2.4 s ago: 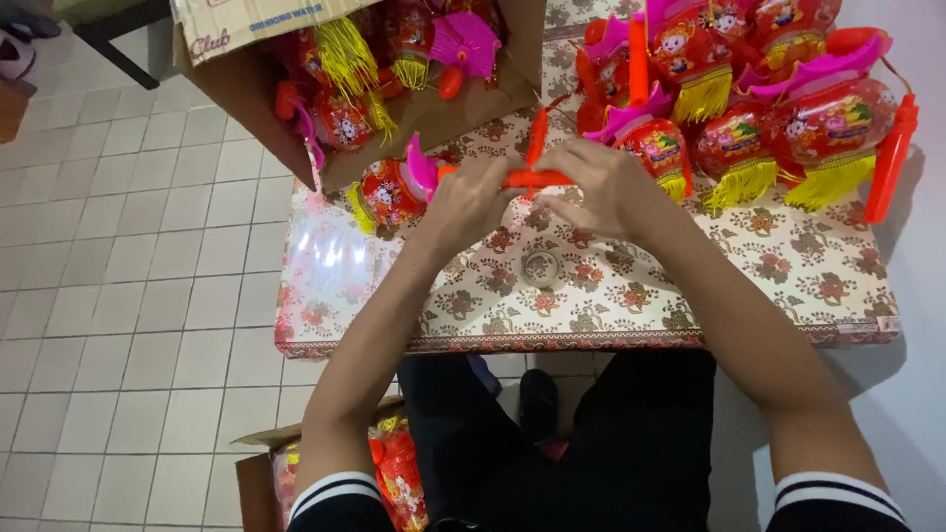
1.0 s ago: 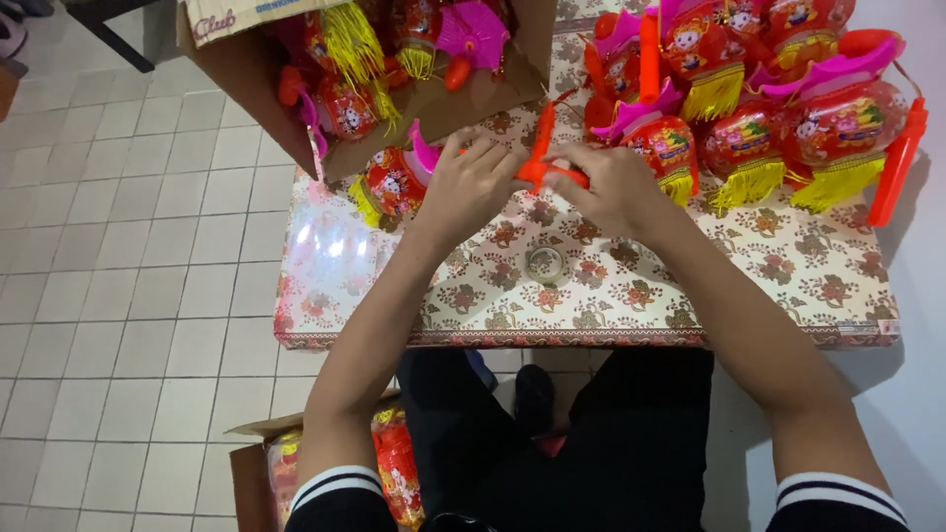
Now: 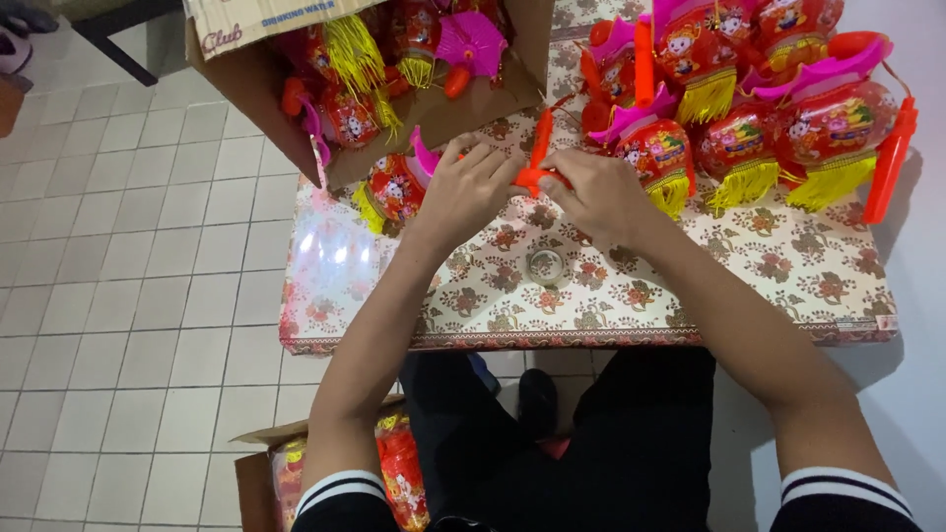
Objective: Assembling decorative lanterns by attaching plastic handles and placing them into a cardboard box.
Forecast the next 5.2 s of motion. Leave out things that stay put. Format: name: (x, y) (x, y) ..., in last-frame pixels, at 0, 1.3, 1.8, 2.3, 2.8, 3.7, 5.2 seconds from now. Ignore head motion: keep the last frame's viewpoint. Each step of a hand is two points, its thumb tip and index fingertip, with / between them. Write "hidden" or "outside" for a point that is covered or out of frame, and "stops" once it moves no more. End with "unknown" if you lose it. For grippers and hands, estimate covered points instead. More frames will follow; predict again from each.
red lantern with pink roof and yellow fringe: (396, 186) (460, 165) (445, 160) (406, 161) stops
orange-red plastic handle tube: (544, 179) (577, 143) (582, 139) (563, 168) (543, 171) (551, 177) (551, 184)
small orange-red handle cap: (522, 177) (557, 102) (561, 103) (530, 159) (529, 166) (527, 178) hidden
left hand: (535, 193)/(516, 166) (465, 141)/(435, 100) (461, 139)/(426, 112) (445, 171)/(424, 142) (543, 187)/(535, 145) (534, 190)/(526, 167) (530, 171)/(508, 181)
right hand: (539, 181)/(541, 172) (579, 137)/(556, 146) (586, 129)/(569, 139) (559, 175)/(559, 172) (553, 170)/(554, 175) (545, 177)/(548, 175) (537, 194)/(536, 173)

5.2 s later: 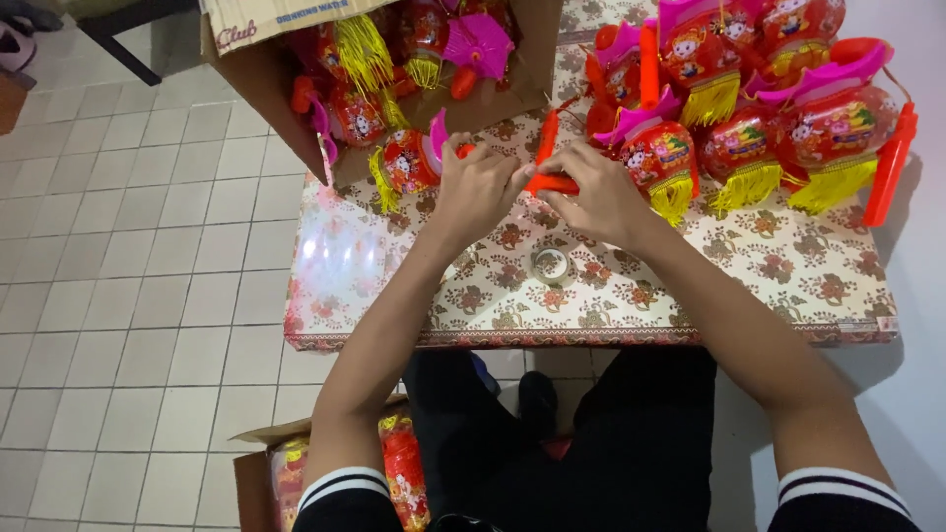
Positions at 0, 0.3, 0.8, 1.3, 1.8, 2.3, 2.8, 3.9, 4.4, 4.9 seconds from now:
orange-red plastic handle tube: (554, 183) (554, 184) (554, 182) (558, 164) (519, 153) (484, 122) (533, 162) (503, 145) (532, 164) (556, 158)
blue and white battery: hidden hidden hidden hidden (576, 192) (554, 242) (548, 232) stops
left hand: (534, 171)/(512, 181) (534, 173)/(521, 179) (534, 171)/(520, 171) (530, 190)/(543, 170) (529, 172)/(522, 148) (485, 139)/(487, 105) (528, 173)/(533, 155) (526, 164)/(498, 133) (542, 177)/(532, 155) (496, 206)/(516, 189)
right hand: (541, 193)/(540, 173) (544, 198)/(544, 178) (540, 194)/(543, 173) (546, 170)/(545, 151) (579, 179)/(572, 166) (552, 235)/(543, 232) (554, 207)/(548, 197) (565, 223)/(557, 214) (540, 201)/(543, 169) (555, 182)/(558, 152)

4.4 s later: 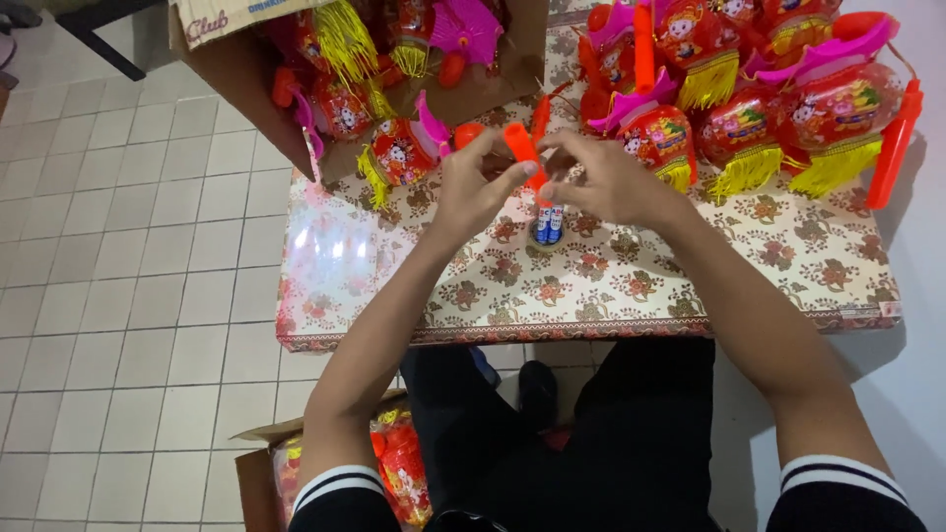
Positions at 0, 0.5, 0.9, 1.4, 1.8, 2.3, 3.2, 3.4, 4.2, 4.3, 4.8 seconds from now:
red lantern with pink roof and yellow fringe: (402, 149) (402, 149) (402, 149) (402, 149) (402, 149) (402, 149) (402, 149) (402, 149) (402, 149) (402, 149) (451, 146)
orange-red plastic handle tube: (525, 154) (549, 147) (562, 144) (567, 134) (560, 142) (560, 156) (558, 159) (550, 162) (555, 145) (558, 140) (565, 100)
small orange-red handle cap: (510, 174) (512, 166) (513, 160) (512, 143) (513, 150) (515, 157) (514, 153) (517, 164) (527, 129) (528, 115) (545, 62)
left hand: (535, 167)/(524, 144) (489, 197)/(509, 179) (517, 170)/(503, 160) (519, 159)/(514, 129) (522, 164)/(522, 141) (525, 167)/(526, 144) (527, 165)/(517, 148) (534, 173)/(526, 154) (442, 103)/(450, 78) (424, 111)/(419, 67) (477, 152)/(434, 112)
right hand: (533, 192)/(536, 158) (549, 172)/(551, 140) (565, 160)/(568, 137) (568, 140)/(571, 123) (562, 149)/(558, 132) (557, 152)/(552, 139) (544, 159)/(557, 154) (555, 150)/(554, 170) (553, 140)/(552, 131) (560, 137)/(552, 137) (562, 130)/(570, 96)

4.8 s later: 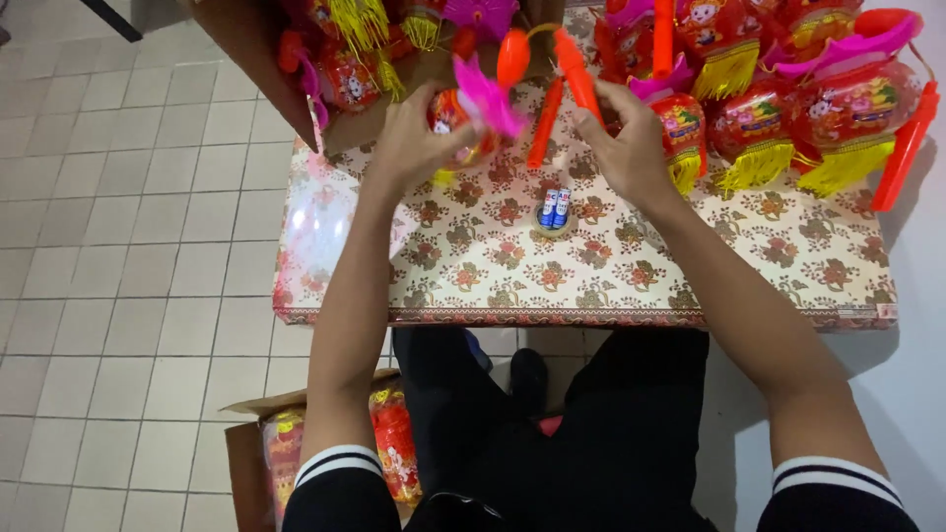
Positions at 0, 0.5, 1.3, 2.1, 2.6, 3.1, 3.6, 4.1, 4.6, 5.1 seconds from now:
red lantern with pink roof and yellow fringe: (463, 123) (520, 116) (515, 105) (523, 107) (515, 115) (484, 122) (502, 103) (513, 103) stops
orange-red plastic handle tube: (581, 83) (588, 98) hidden (439, 114) hidden hidden hidden hidden hidden hidden
small orange-red handle cap: (563, 41) (538, 42) hidden hidden hidden hidden hidden hidden hidden hidden
left hand: (488, 131)/(445, 88) (526, 146)/(509, 104) (508, 140)/(502, 101) (518, 141)/(493, 88) (477, 107)/(494, 77) (428, 91)/(481, 78) (422, 106)/(470, 54) (439, 130)/(469, 86) (459, 144)/(466, 102) (494, 160)/(479, 97)
right hand: (575, 113)/(586, 80) (582, 114)/(588, 67) (562, 139)/(567, 132) (552, 154)/(556, 151) (579, 121)/(604, 80) (540, 170)/(555, 175) (551, 162)/(552, 145) (564, 150)/(560, 133) (567, 143)/(549, 124) (555, 163)/(536, 129)

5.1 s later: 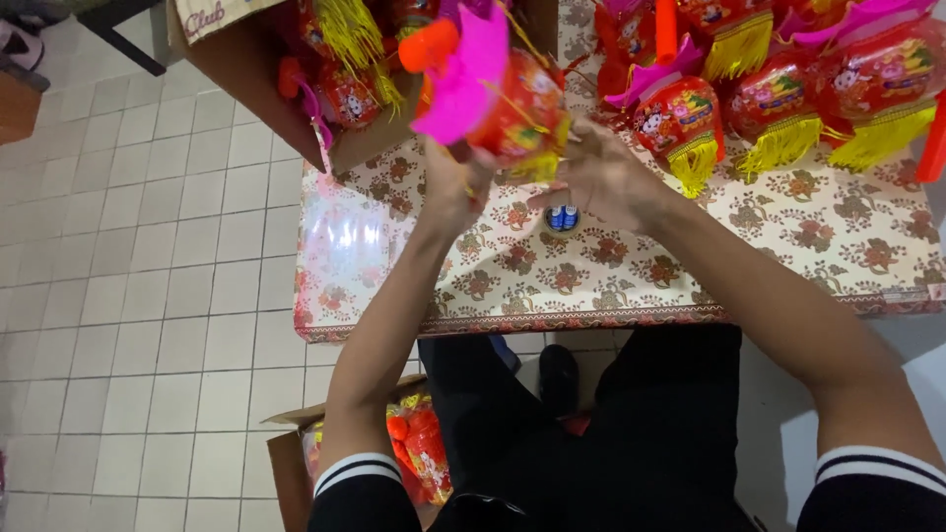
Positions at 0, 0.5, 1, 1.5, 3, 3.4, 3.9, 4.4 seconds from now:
red lantern with pink roof and yellow fringe: (503, 100) (467, 92) (478, 96) (558, 139) hidden hidden hidden hidden
red lantern with pink roof and yellow fringe: (480, 1) (480, 1) (480, 1) (480, 1) (480, 1) (480, 1) (479, 26) (472, 45)
left hand: (492, 167)/(473, 103) (470, 134)/(443, 67) (425, 118)/(423, 55) (511, 85)/(569, 51) (715, 3)/outside (473, 72)/(445, 23) (458, 114)/(426, 63) (474, 131)/(398, 52)
right hand: (555, 165)/(533, 131) (545, 166)/(534, 147) (556, 147)/(542, 116) (603, 162)/(598, 108) outside (537, 57)/(543, 26) (533, 24)/(513, 27) outside/(549, 3)

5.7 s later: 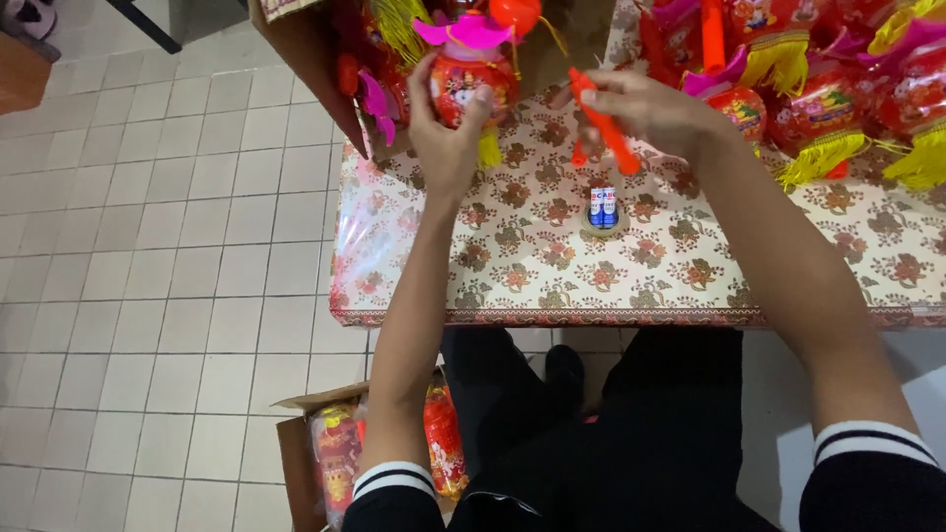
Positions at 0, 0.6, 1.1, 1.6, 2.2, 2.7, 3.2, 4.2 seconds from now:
red lantern with pink roof and yellow fringe: (471, 83) (456, 118) (446, 132) stops
orange-red plastic handle tube: (603, 121) (602, 111) (611, 132) (599, 140) (596, 139) (594, 140) (591, 145) (603, 126)
left hand: (487, 92)/(440, 57) (451, 135)/(440, 83) (568, 132)/(585, 109) (576, 145)/(573, 128) (579, 149)/(577, 125) (579, 152)/(581, 123) (569, 142)/(554, 159) (579, 151)/(576, 101)
right hand: (579, 99)/(562, 101) (599, 126)/(585, 101) (597, 144)/(595, 133) (587, 153)/(587, 125) (592, 157)/(595, 121) (589, 153)/(587, 116) (590, 156)/(587, 126) (592, 142)/(599, 109)

